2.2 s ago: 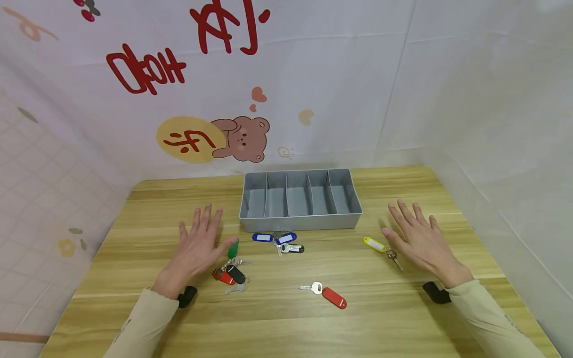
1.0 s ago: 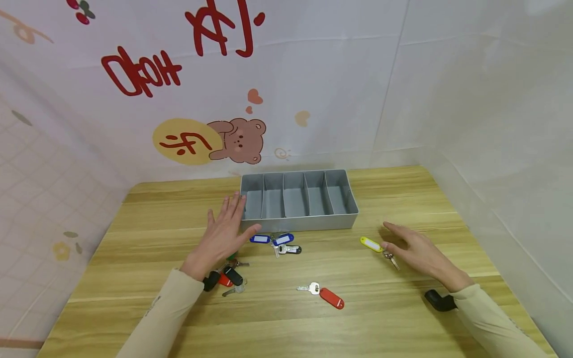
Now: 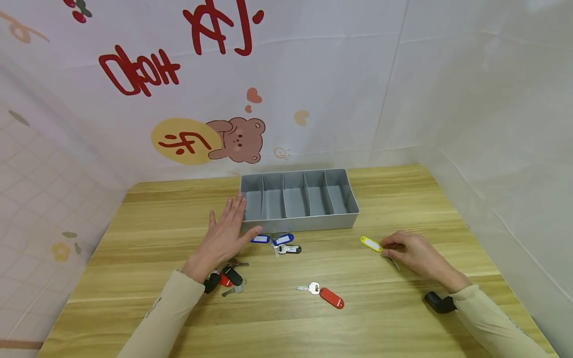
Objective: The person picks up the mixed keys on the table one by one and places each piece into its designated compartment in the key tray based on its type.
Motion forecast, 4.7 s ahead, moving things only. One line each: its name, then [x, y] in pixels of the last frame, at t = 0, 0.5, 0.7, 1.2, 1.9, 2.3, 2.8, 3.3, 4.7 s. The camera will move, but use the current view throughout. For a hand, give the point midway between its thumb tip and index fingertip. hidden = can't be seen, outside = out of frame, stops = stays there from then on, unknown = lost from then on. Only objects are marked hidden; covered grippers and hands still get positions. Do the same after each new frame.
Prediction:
key with yellow tag: [378, 248] [378, 249] [378, 249] [380, 246] [384, 242] [379, 228] [369, 215] [357, 205] [337, 199]
right hand: [384, 252] [386, 252] [387, 252] [390, 250] [391, 239] [388, 224] [377, 210] [365, 197] [342, 191]

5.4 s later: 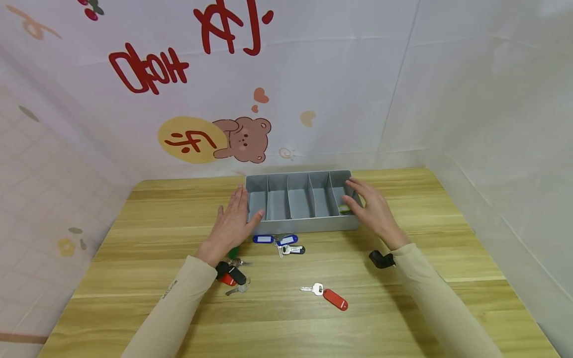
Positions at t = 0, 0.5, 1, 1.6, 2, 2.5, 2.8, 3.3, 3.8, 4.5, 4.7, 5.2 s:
key with red tag: [327, 295] [327, 295] [327, 295] [327, 295] [327, 295] [327, 295] [327, 295] [327, 296] [326, 294] [327, 291] [328, 285] [327, 268]
right hand: [346, 191] [346, 205] [340, 230] [328, 256] [322, 271] [318, 284] [318, 290] [320, 296] [322, 295] [326, 285] [327, 280] [332, 268]

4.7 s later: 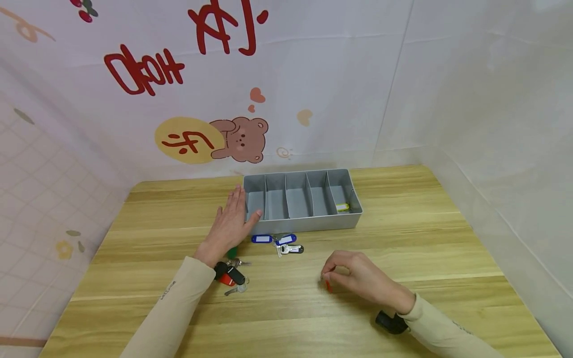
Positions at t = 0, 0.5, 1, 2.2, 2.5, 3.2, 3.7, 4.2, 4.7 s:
key with red tag: [326, 283] [325, 267] [332, 251] [348, 210] [342, 203] [329, 196] [324, 200] [320, 203] [318, 201]
right hand: [325, 279] [330, 267] [337, 249] [353, 204] [347, 196] [330, 188] [325, 192] [322, 192] [334, 187]

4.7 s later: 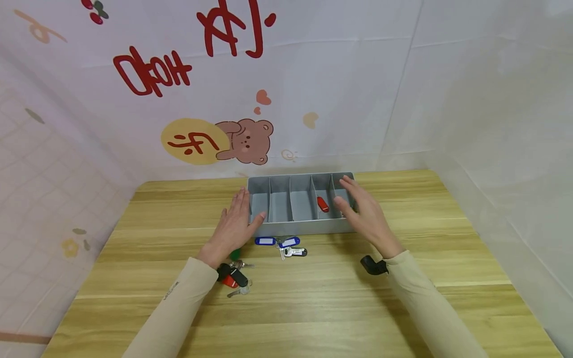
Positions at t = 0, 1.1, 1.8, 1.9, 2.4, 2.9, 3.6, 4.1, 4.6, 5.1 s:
right hand: [339, 190] [358, 203] stops

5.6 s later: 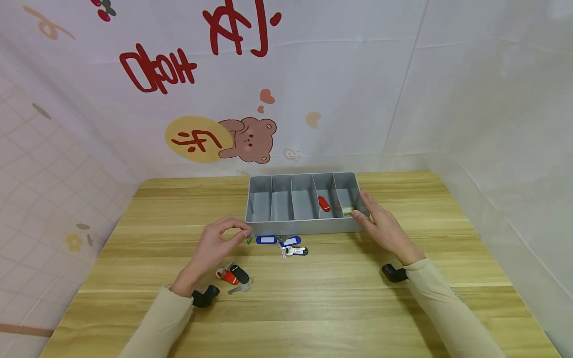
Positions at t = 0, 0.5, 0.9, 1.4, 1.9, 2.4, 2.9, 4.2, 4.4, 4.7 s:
key with green tag: [248, 238] [272, 227] [293, 217] [302, 206] [304, 206] [303, 208] [298, 206] stops
left hand: [249, 233] [273, 221] [294, 209] [305, 197] [308, 198] [307, 198] [306, 190] [271, 212] [264, 216] [256, 223]

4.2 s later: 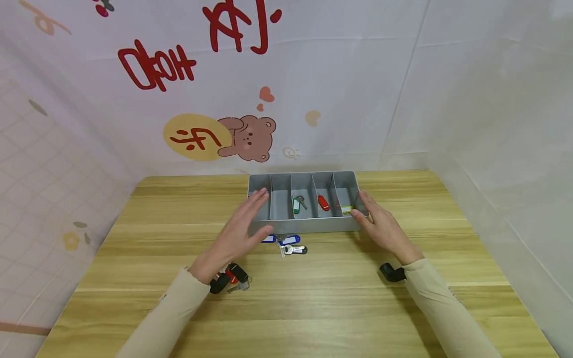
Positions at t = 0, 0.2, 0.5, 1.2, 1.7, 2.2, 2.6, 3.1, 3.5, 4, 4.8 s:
key with red tag: [230, 275] [230, 275] [230, 275] [230, 275] [230, 275] [230, 275] [230, 275] [226, 276] [226, 276] [222, 268] [249, 249]
left hand: [271, 211] [264, 215] [256, 221] [234, 242] [224, 256] [224, 265] [223, 271] [220, 273] [219, 272] [226, 265] [249, 244]

